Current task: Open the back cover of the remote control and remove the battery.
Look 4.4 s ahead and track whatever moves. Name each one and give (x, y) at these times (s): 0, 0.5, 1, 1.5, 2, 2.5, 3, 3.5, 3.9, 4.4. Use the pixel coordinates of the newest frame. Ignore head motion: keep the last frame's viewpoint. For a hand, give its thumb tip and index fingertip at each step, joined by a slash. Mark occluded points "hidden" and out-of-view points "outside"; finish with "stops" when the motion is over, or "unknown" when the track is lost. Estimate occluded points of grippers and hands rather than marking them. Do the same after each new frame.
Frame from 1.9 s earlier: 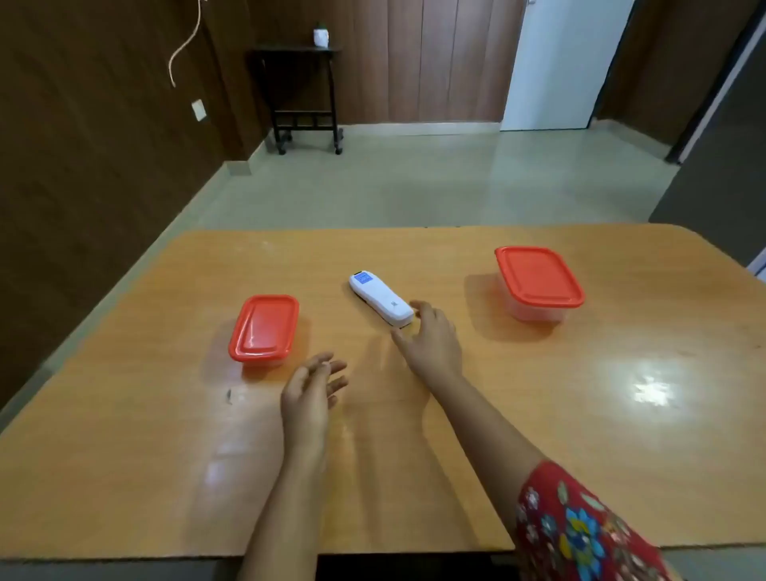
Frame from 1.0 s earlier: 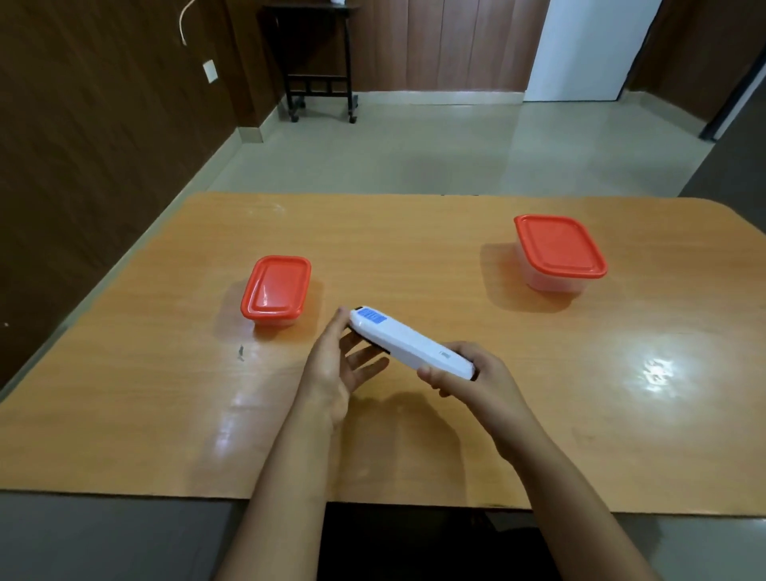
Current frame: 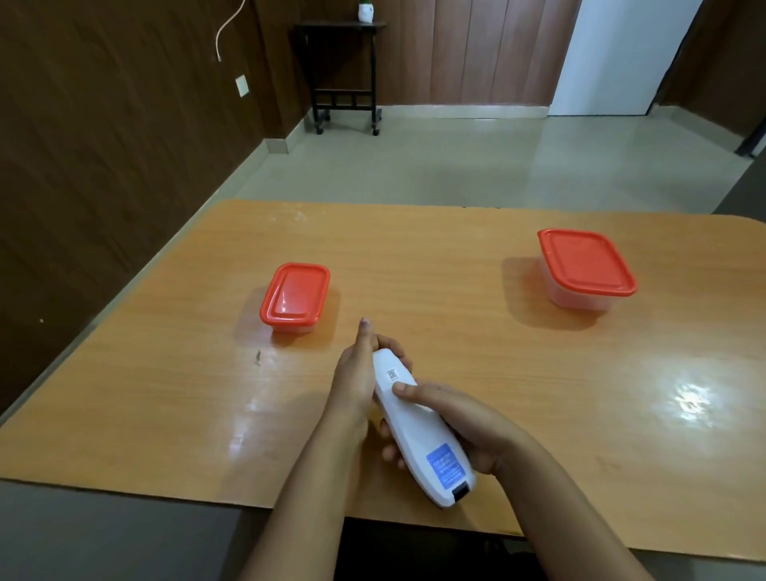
white remote control: (421, 428) (411, 421) (396, 423) (423, 382) (412, 343) (383, 344) (349, 343) (373, 344) (392, 336) (392, 344)
white battery cover: (395, 382) (383, 381) (362, 380) (423, 332) (449, 347) (409, 363) (492, 339) stops
blue battery: hidden hidden hidden hidden hidden hidden (367, 358) (390, 370) (406, 376) (409, 375)
blue battery: hidden hidden hidden hidden hidden hidden (374, 353) (397, 366) hidden hidden
left hand: (367, 315)/(400, 354) (349, 309)/(385, 355) (313, 310)/(370, 355) (362, 325)/(386, 336) (381, 335)/(381, 333) (377, 334)/(376, 320) (341, 331)/(345, 317) (360, 326)/(375, 316) (388, 333)/(408, 335) (385, 334)/(404, 334)
right hand: (388, 388)/(379, 412) (384, 396)/(369, 409) (367, 395)/(360, 408) (429, 345)/(411, 347) (430, 353)/(449, 337) (391, 380)/(417, 352) (481, 350)/(507, 338) (449, 334)/(461, 316) (390, 364)/(395, 364) (381, 371)/(391, 349)

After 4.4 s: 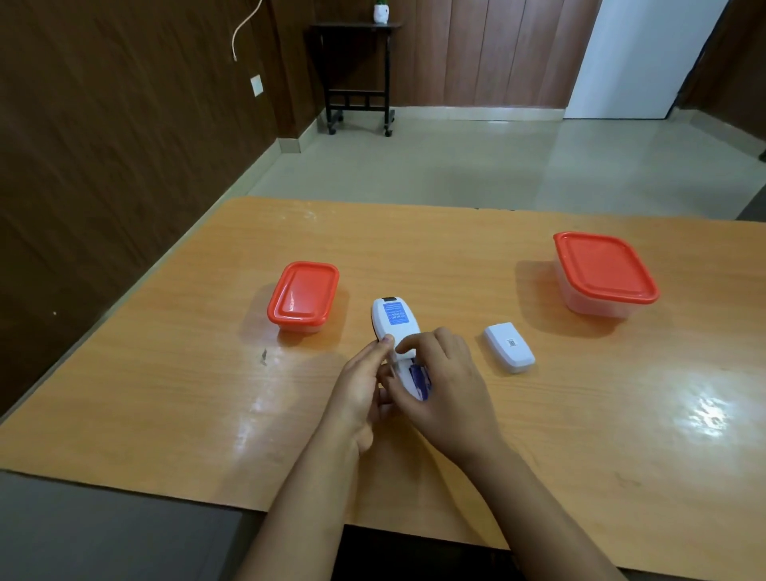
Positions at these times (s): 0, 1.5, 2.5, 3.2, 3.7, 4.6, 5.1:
white remote control: (401, 347) (384, 344) (394, 354) (392, 357) (384, 350) (389, 349) (410, 345)
blue battery: (419, 381) (492, 349) stops
blue battery: hidden (397, 373) (389, 386) (388, 384) (395, 373) (483, 348) (486, 352)
left hand: (394, 336)/(414, 338) (375, 321)/(396, 322) (385, 327)/(402, 328) (382, 331)/(405, 340) (369, 325)/(397, 332) (374, 331)/(395, 328) (395, 338)/(412, 330)
right hand: (390, 375)/(400, 352) (409, 385)/(403, 347) (387, 405)/(396, 372) (389, 401)/(395, 384) (379, 384)/(393, 355) (483, 343)/(486, 349) (409, 371)/(419, 346)

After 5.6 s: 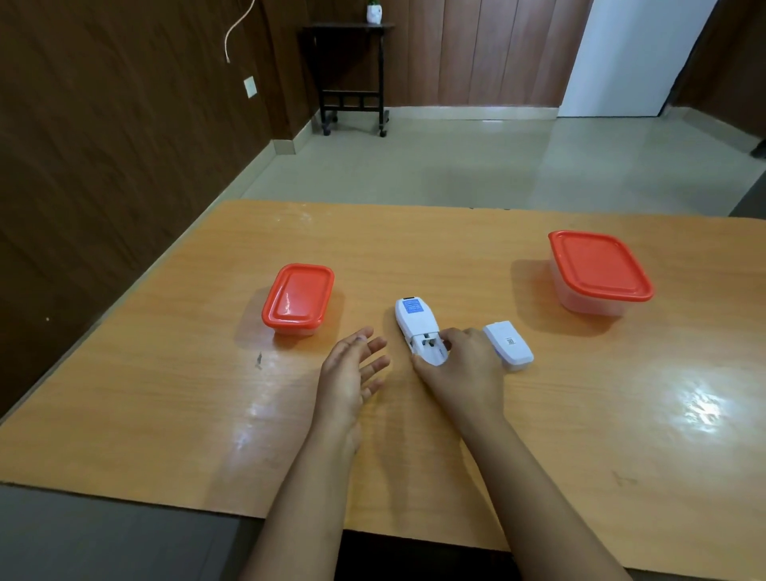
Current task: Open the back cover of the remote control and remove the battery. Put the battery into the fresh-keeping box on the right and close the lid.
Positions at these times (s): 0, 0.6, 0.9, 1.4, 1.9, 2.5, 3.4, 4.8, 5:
blue battery: (488, 350) (488, 350) (488, 350) (488, 350) (488, 350) (488, 350) (488, 350) (557, 360) (570, 416)
blue battery: (482, 352) (482, 352) (482, 352) (482, 352) (482, 352) (482, 352) (482, 352) (550, 362) (562, 421)
large clear plastic box: (596, 290) (596, 290) (593, 289) (604, 346) (569, 427) (574, 430) (587, 414) stops
large red lid: (600, 265) (600, 265) (602, 263) (620, 322) (581, 407) (646, 400) (711, 387) (720, 378) (720, 378)
left hand: (363, 335)/(377, 327) (428, 333)/(447, 327) (439, 331)/(458, 326) (486, 351)/(477, 319) (486, 413)/(489, 389) (568, 476)/(513, 362) (495, 421)/(491, 362) (447, 362)/(461, 347) (489, 380)/(494, 359)
right hand: (418, 351)/(437, 340) (609, 318)/(615, 318) (613, 281)/(619, 304) (677, 350)/(667, 353) (642, 389)/(636, 377) (580, 430)/(569, 384) (726, 390)/(732, 382) (551, 376)/(548, 369) (567, 433)/(562, 426)

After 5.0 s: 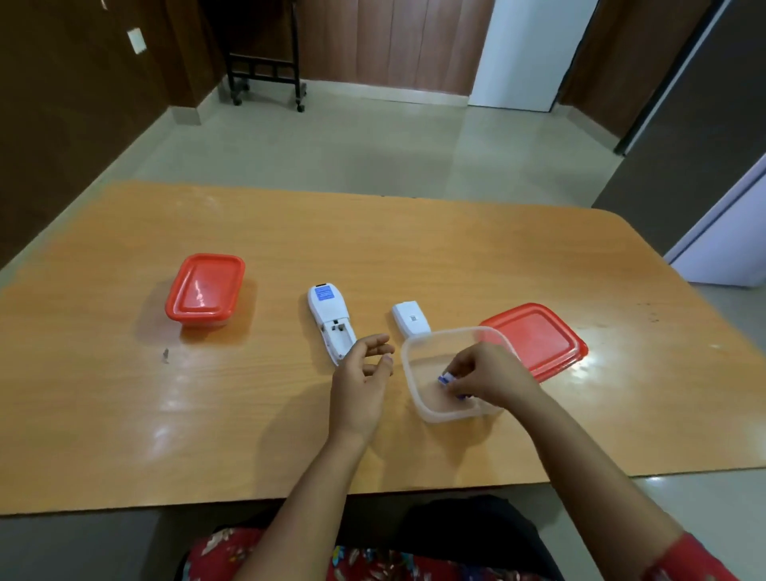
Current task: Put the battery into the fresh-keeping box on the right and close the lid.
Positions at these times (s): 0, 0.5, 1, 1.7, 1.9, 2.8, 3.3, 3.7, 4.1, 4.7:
large clear plastic box: (461, 374) (461, 374) (461, 375) (453, 384) (453, 384) (452, 385) (453, 383) (454, 383) (454, 384) (545, 314)
large red lid: (533, 341) (533, 341) (537, 342) (474, 350) (465, 357) (465, 374) (464, 371) (466, 372) (468, 373) (576, 298)
left hand: (387, 355)/(391, 336) (401, 357)/(398, 337) (407, 361)/(399, 338) (363, 334)/(388, 333) (395, 353)/(392, 340) (399, 369)/(390, 350) (392, 323)/(390, 347) (390, 323)/(388, 350) (380, 327)/(389, 355) (500, 316)/(491, 294)
right hand: (450, 391)/(446, 386) (530, 326)/(528, 329) (531, 350)/(565, 306) (519, 362)/(519, 358) (533, 379)/(510, 381) (505, 352)/(498, 335) (488, 317)/(484, 343) (484, 317)/(484, 345) (514, 316)/(491, 341) (570, 317)/(572, 311)

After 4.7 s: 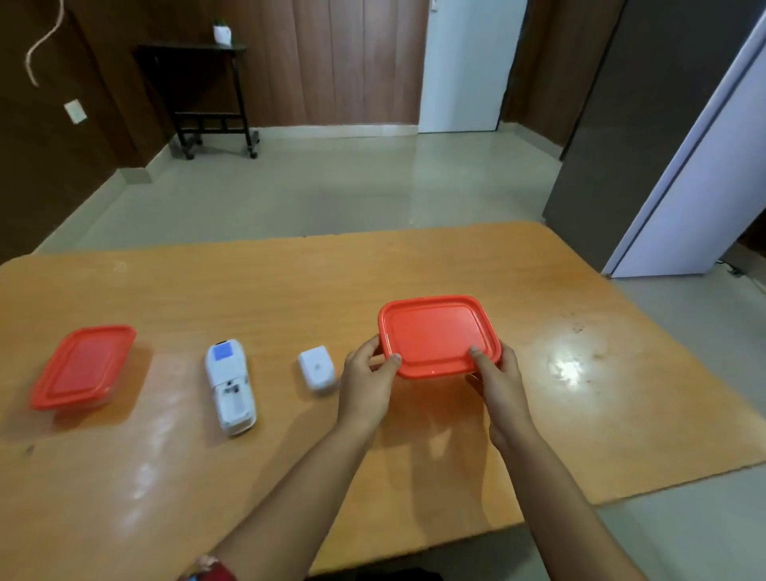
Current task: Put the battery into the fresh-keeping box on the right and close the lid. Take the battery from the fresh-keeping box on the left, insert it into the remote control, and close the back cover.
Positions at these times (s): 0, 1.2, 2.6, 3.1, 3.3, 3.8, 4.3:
large clear plastic box: (438, 349) (514, 231) (129, 320) stops
large red lid: (438, 335) (516, 217) (43, 329) stops
small clear plastic box: (87, 381) (87, 381) (87, 381) (81, 384) (81, 401) (85, 459) (59, 462)
small red lid: (84, 367) (84, 367) (84, 367) (78, 367) (79, 386) (90, 441) (68, 443)
left hand: (398, 355)/(391, 332) (490, 241)/(486, 234) outside outside outside (60, 508)/(28, 433) (65, 500)/(35, 432)
right hand: (473, 346)/(479, 337) (543, 228)/(544, 236) (165, 448)/(145, 448) (117, 409)/(89, 396) (118, 426)/(92, 416) (90, 508)/(87, 479) (59, 499)/(71, 463)

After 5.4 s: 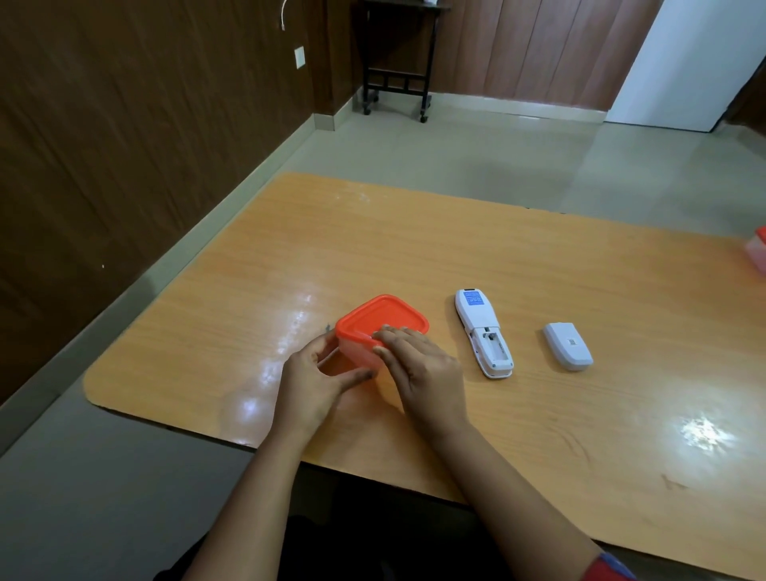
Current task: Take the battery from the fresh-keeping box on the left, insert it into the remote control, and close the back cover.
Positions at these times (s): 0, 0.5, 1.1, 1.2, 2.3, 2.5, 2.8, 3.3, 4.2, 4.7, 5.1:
white remote control: (483, 332) (483, 332) (483, 332) (483, 332) (483, 332) (484, 330) (483, 322) (439, 325) (431, 319) stops
small clear plastic box: (373, 347) (366, 345) (348, 336) (347, 338) (360, 337) stops
small red lid: (382, 321) (378, 282) stops
blue battery: hidden (375, 328) (343, 324) (343, 324) (519, 332) (526, 334) (524, 335) (521, 339) (512, 325) (474, 338) (457, 350)
blue battery: hidden (400, 344) (377, 335) stops
left hand: (375, 374)/(348, 325) (385, 380)/(342, 339) (369, 380)/(316, 316) (374, 382)/(319, 316) (353, 303)/(364, 291) (393, 312)/(404, 296) (426, 320)/(437, 310) (427, 312)/(457, 314) (417, 306)/(456, 308) (420, 303)/(448, 302) (421, 306)/(447, 301)
right hand: (380, 341)/(377, 330) (401, 298)/(399, 290) (418, 284)/(419, 279) (415, 287)/(429, 282) (513, 334)/(497, 332) (481, 341)/(505, 344) (481, 332)/(496, 361) (495, 339)/(490, 325) (508, 322)/(495, 319) (466, 339)/(480, 321) (453, 349)/(461, 337)

